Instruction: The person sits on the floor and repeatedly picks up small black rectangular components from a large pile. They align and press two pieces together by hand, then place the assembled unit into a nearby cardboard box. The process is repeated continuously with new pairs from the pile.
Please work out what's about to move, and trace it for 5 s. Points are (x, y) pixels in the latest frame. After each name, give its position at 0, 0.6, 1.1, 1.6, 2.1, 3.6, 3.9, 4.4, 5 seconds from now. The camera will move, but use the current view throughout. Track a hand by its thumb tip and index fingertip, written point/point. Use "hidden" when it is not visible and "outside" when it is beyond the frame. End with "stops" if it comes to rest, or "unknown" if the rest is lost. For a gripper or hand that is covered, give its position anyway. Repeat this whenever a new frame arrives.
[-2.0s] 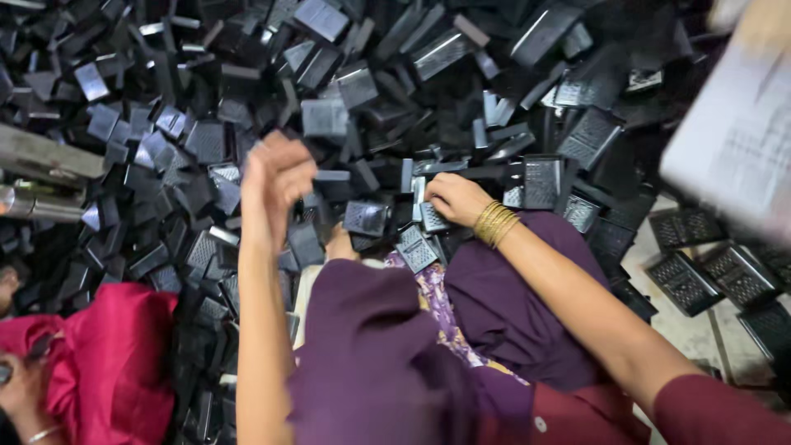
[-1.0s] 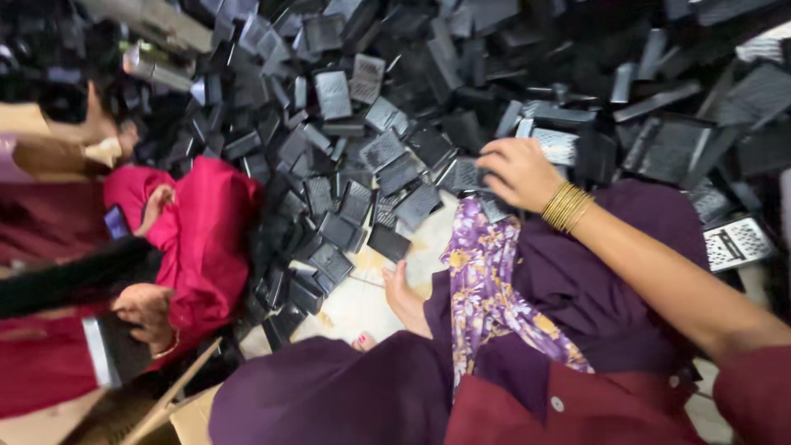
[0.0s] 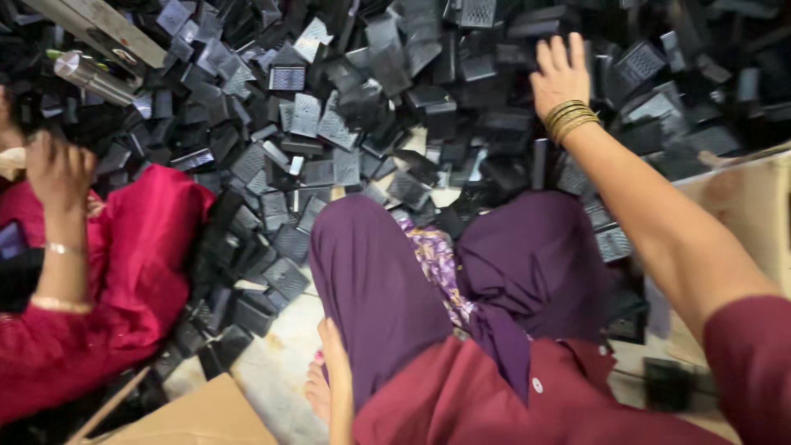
black plastic case cover: hidden hidden hidden hidden hidden (468, 244) (473, 252) (516, 228) (554, 231)
left hand: (336, 319)/(335, 310) (387, 162)/(337, 194) (554, 154)/(559, 132) (383, 170)/(346, 167) (506, 210)/(498, 174) (443, 223)/(479, 221) (447, 221)/(474, 205) (419, 216)/(454, 205) (433, 214)/(460, 203)
right hand: (527, 74)/(532, 67) (546, 190)/(542, 187) (543, 195)/(544, 193) (545, 196)/(545, 198) (560, 205)/(561, 199) (474, 244)/(478, 220) (461, 266)/(476, 232) (543, 235)/(547, 222) (545, 255)/(568, 231)

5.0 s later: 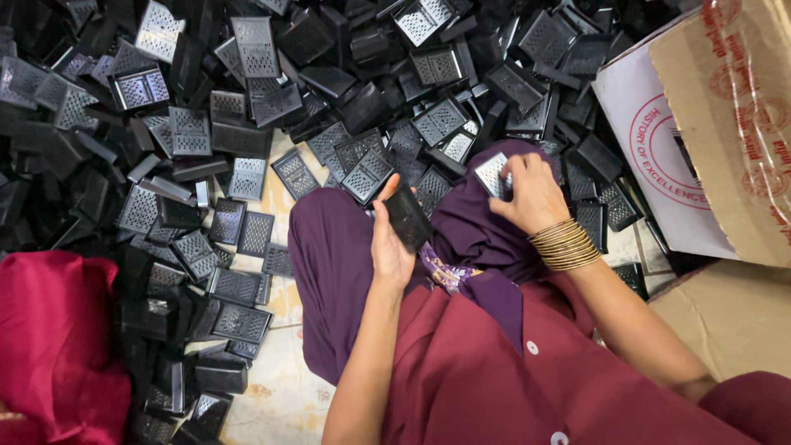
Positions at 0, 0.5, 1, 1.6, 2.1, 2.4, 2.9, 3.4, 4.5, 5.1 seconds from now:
black perforated plastic case half: (407, 218) (412, 220) (414, 222) (452, 209) (469, 205) (481, 202) (472, 200) (471, 204) hidden hidden
black plastic case cover: (494, 177) (423, 215) (424, 218) (462, 207) (475, 203) (488, 200) (479, 197) (479, 203) hidden hidden
left hand: (373, 201)/(395, 178) (387, 203)/(407, 176) (392, 202)/(410, 175) (427, 192)/(449, 170) (419, 173)/(447, 169) (454, 175)/(480, 163) (448, 176)/(468, 160) (453, 178)/(468, 161) (416, 172)/(443, 166) (435, 167)/(434, 155)
right hand: (493, 203)/(507, 173) (422, 239)/(419, 178) (420, 241)/(415, 186) (455, 236)/(459, 180) (477, 214)/(485, 180) (482, 213)/(499, 172) (475, 220)/(487, 165) (470, 230)/(477, 179) (567, 158)/(579, 134) (473, 112)/(472, 96)

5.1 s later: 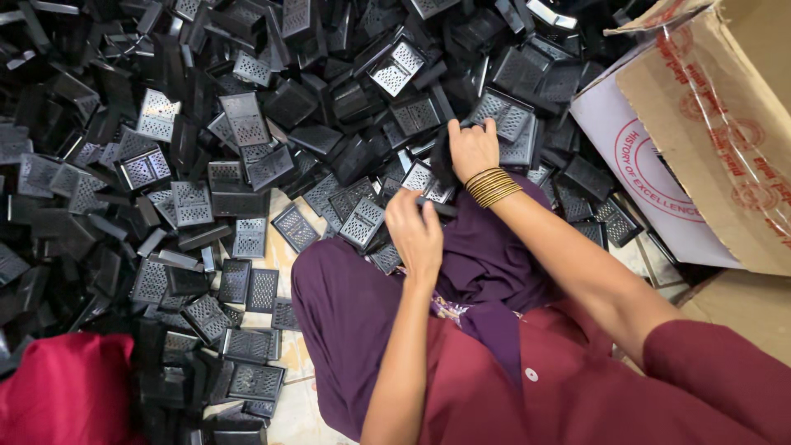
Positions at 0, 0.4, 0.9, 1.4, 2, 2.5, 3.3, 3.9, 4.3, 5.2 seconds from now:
black perforated plastic case half: hidden (433, 191) (446, 202) (446, 198) (445, 206) (446, 210) (450, 211) (455, 235) hidden hidden
black plastic case cover: hidden (477, 180) (489, 194) (466, 204) (457, 201) (458, 204) (455, 207) (458, 232) hidden hidden
left hand: (424, 206)/(422, 194) (471, 222)/(460, 209) (441, 206)/(435, 194) (429, 197)/(439, 171) (433, 195)/(438, 171) (435, 200)/(438, 177) (413, 203)/(431, 187) (414, 201)/(426, 214) (335, 238)/(326, 232) (283, 266)/(222, 262)
right hand: (456, 145)/(453, 130) (506, 164)/(508, 151) (494, 226)/(520, 208) (461, 229)/(465, 184) (454, 222)/(460, 168) (451, 225)/(458, 173) (458, 235)/(465, 192) (471, 253)/(471, 231) unknown

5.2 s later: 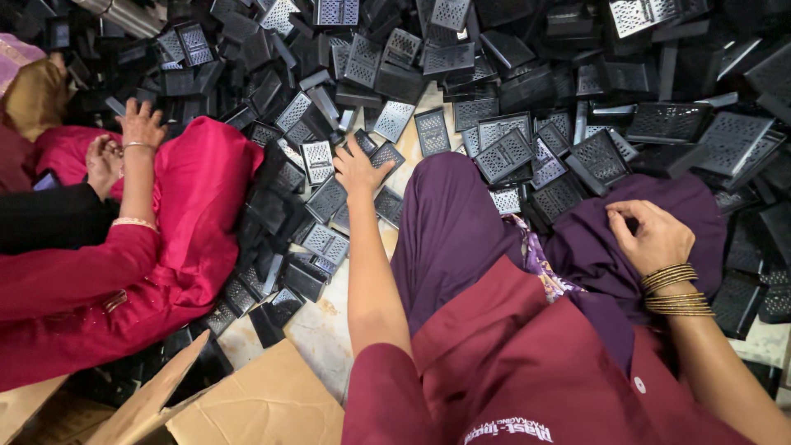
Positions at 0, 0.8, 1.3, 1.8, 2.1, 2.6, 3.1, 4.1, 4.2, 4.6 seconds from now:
black perforated plastic case half: hidden hidden hidden hidden (497, 138) (548, 174) (574, 176) (562, 169) stops
black plastic case cover: hidden hidden hidden (588, 209) (667, 207) (607, 212) (597, 193) (573, 167) stops
left hand: (397, 165)/(350, 133) (445, 123)/(435, 125) (411, 164)/(401, 158) (581, 189)/(555, 167) (510, 161)/(496, 138) (522, 138)/(559, 140) (557, 151)/(589, 141) (535, 143)/(567, 128) stops
right hand: (611, 211)/(613, 213) (609, 212)/(612, 214) (605, 213)/(606, 210) (601, 213)/(589, 187) (640, 227)/(676, 192) (600, 244)/(620, 213) (608, 199)/(632, 165) (560, 185)/(592, 125) (554, 188)/(582, 130) (557, 188)/(582, 132)

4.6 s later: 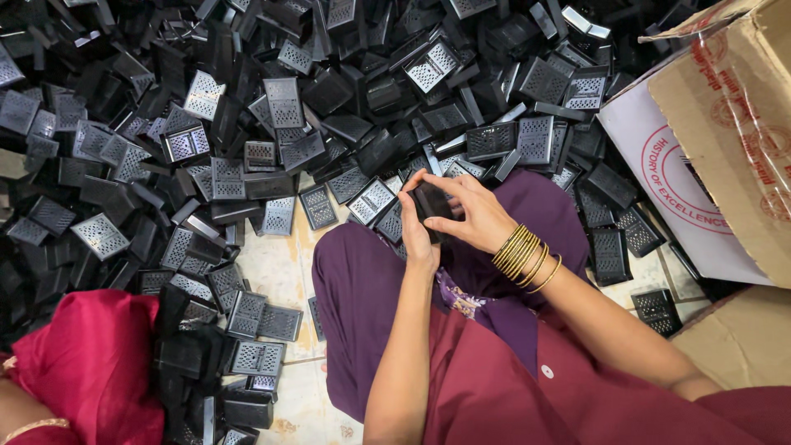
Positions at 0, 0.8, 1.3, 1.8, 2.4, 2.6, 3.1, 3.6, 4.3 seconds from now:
black perforated plastic case half: (428, 209) (427, 208) (418, 234) (705, 83) hidden hidden hidden hidden hidden
black plastic case cover: (435, 205) (433, 204) (422, 231) (710, 79) hidden hidden hidden hidden hidden
black perforated plastic case half: hidden hidden hidden hidden (433, 127) (406, 185) (409, 212) (421, 204) (435, 203)
left hand: (396, 194)/(421, 174) (394, 196)/(418, 174) (362, 204)/(394, 227) (501, 249)/(502, 222) (460, 221)/(446, 207) (414, 188)/(380, 171) (373, 199)/(391, 185) (394, 188)/(415, 179) (407, 182)/(434, 174)
right hand: (430, 224)/(427, 174) (431, 229)/(425, 173) (438, 253)/(437, 232) (643, 140)/(627, 126) (449, 137)/(451, 129) (428, 185)/(425, 180) (405, 114)/(395, 68) (431, 67)/(428, 62) (415, 86)/(417, 57)

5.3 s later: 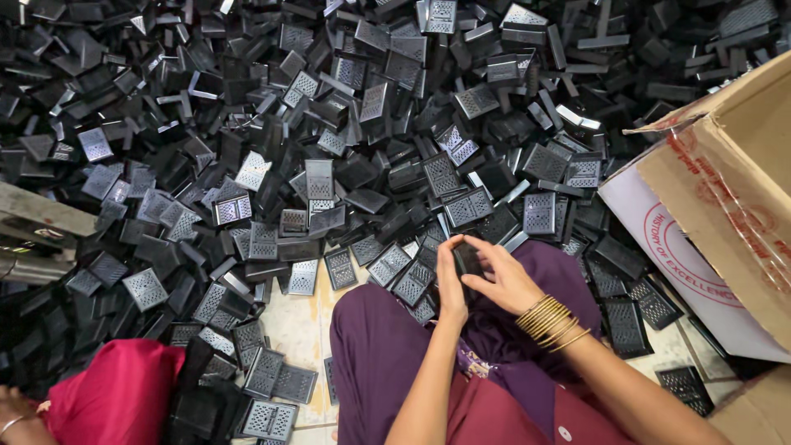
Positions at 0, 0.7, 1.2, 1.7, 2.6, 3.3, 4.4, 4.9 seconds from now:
black perforated plastic case half: hidden hidden hidden hidden hidden hidden (457, 269) (415, 262)
left hand: (440, 250)/(459, 240) (437, 250)/(450, 236) (442, 250)/(456, 237) (440, 253)/(453, 239) (432, 247)/(448, 238) (425, 245)/(441, 267) (387, 260)/(407, 257) (408, 269)/(398, 266)
right hand: (467, 281)/(470, 238) (469, 275)/(472, 235) (463, 281)/(465, 243) (464, 283)/(467, 246) (471, 279)/(473, 245) (478, 296)/(483, 277) (465, 228)/(466, 185) (433, 283)/(427, 239)

